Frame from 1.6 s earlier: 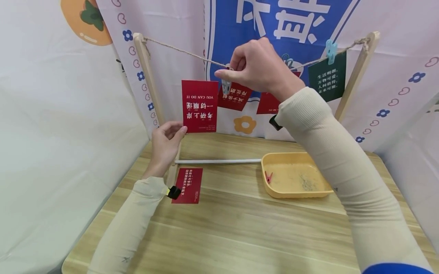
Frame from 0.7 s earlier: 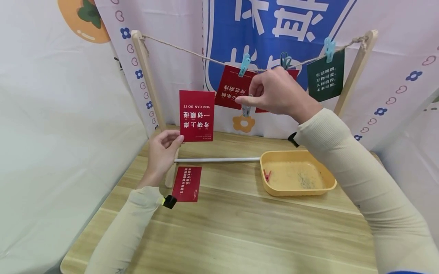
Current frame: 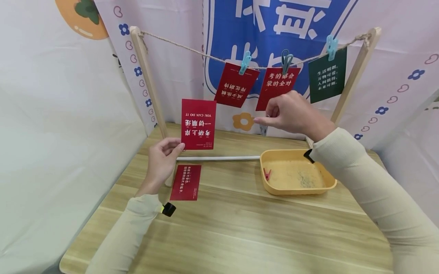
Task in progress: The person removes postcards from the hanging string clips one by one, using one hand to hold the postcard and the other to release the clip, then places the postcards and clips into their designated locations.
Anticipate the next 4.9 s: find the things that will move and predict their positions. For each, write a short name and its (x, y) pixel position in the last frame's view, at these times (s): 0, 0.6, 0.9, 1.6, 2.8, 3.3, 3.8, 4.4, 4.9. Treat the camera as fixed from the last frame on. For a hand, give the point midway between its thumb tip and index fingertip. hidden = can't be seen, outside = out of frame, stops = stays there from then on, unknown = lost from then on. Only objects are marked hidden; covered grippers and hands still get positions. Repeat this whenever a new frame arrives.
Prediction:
red "YOU CAN DO IT" postcard: (198, 125) (202, 133) (204, 136) (207, 144) (209, 157) (209, 162) (211, 169) (212, 174) (211, 177)
gray clothespin: (263, 129) (271, 142) (274, 147) (280, 156) (280, 164) (280, 167) (281, 171) (280, 173) (279, 176)
left hand: (178, 143) (181, 150) (183, 153) (187, 160) (190, 170) (190, 175) (192, 181) (194, 185) (194, 187)
right hand: (254, 122) (263, 137) (266, 142) (272, 152) (275, 159) (273, 162) (273, 164) (272, 167) (271, 168)

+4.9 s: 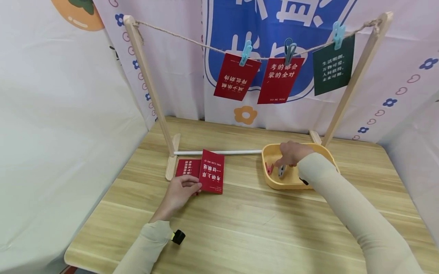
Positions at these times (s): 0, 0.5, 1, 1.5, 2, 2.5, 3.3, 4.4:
left hand: (195, 183) (194, 185) (195, 187) (194, 189) (194, 190) (195, 190) (196, 185) (195, 167)
right hand: (273, 164) (272, 163) (274, 164) (272, 165) (271, 164) (271, 164) (274, 160) (268, 145)

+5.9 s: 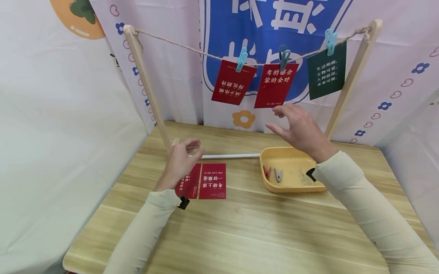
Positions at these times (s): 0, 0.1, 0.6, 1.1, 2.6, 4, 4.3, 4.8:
left hand: (197, 145) (197, 143) (197, 134) (198, 128) (203, 106) (208, 97) (209, 96) (210, 100)
right hand: (264, 120) (263, 119) (262, 111) (260, 103) (250, 73) (240, 53) (238, 52) (234, 54)

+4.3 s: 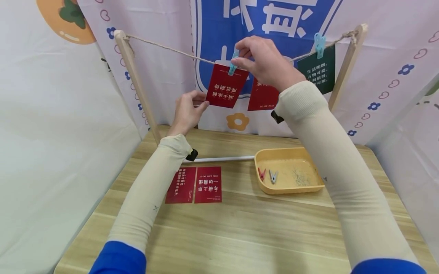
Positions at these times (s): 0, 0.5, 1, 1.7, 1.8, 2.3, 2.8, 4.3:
red "减少依赖 降低期待" postcard: (226, 86) (227, 88) (226, 89) (225, 89) (225, 89) (224, 89) (225, 87) (218, 88)
light blue clothespin: (234, 63) (234, 66) (234, 66) (235, 63) (235, 62) (236, 55) (236, 56) (239, 73)
left hand: (203, 99) (204, 103) (202, 103) (201, 104) (201, 104) (201, 104) (201, 103) (197, 106)
right hand: (229, 56) (226, 58) (227, 59) (229, 53) (230, 52) (232, 44) (232, 47) (233, 61)

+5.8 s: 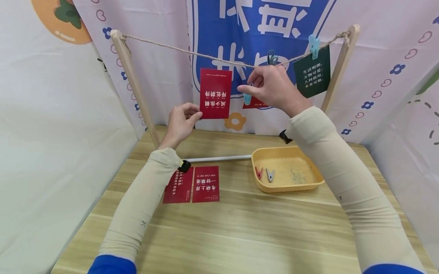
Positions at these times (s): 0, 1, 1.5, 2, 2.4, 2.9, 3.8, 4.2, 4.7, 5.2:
red "减少依赖 降低期待" postcard: (215, 94) (216, 107) (215, 112) (214, 117) (215, 121) (215, 125) (216, 132) (218, 137) (220, 142) (221, 146)
light blue clothespin: (248, 96) (254, 114) (257, 120) (261, 126) (264, 131) (268, 137) (275, 145) (278, 148) (280, 154) (282, 158)
left hand: (196, 111) (197, 124) (196, 128) (196, 133) (196, 137) (196, 141) (198, 148) (199, 152) (201, 157) (204, 160)
right hand: (238, 88) (243, 106) (246, 113) (250, 120) (253, 126) (256, 132) (264, 140) (266, 144) (269, 149) (271, 154)

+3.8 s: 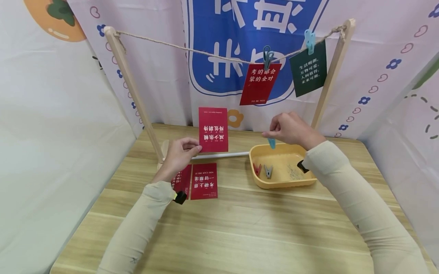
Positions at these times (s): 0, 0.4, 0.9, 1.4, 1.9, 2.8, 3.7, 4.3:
red "减少依赖 降低期待" postcard: (213, 129) (215, 135) (217, 139) (219, 144) (221, 148) (224, 157) (227, 167) (226, 171)
light blue clothespin: (272, 142) (275, 145) (277, 151) (279, 155) (281, 160) (283, 164) (281, 170) (280, 171)
left hand: (195, 145) (196, 150) (199, 154) (201, 158) (203, 162) (207, 170) (209, 179) (210, 183)
right hand: (261, 137) (263, 141) (266, 146) (269, 151) (271, 155) (274, 160) (271, 160) (270, 164)

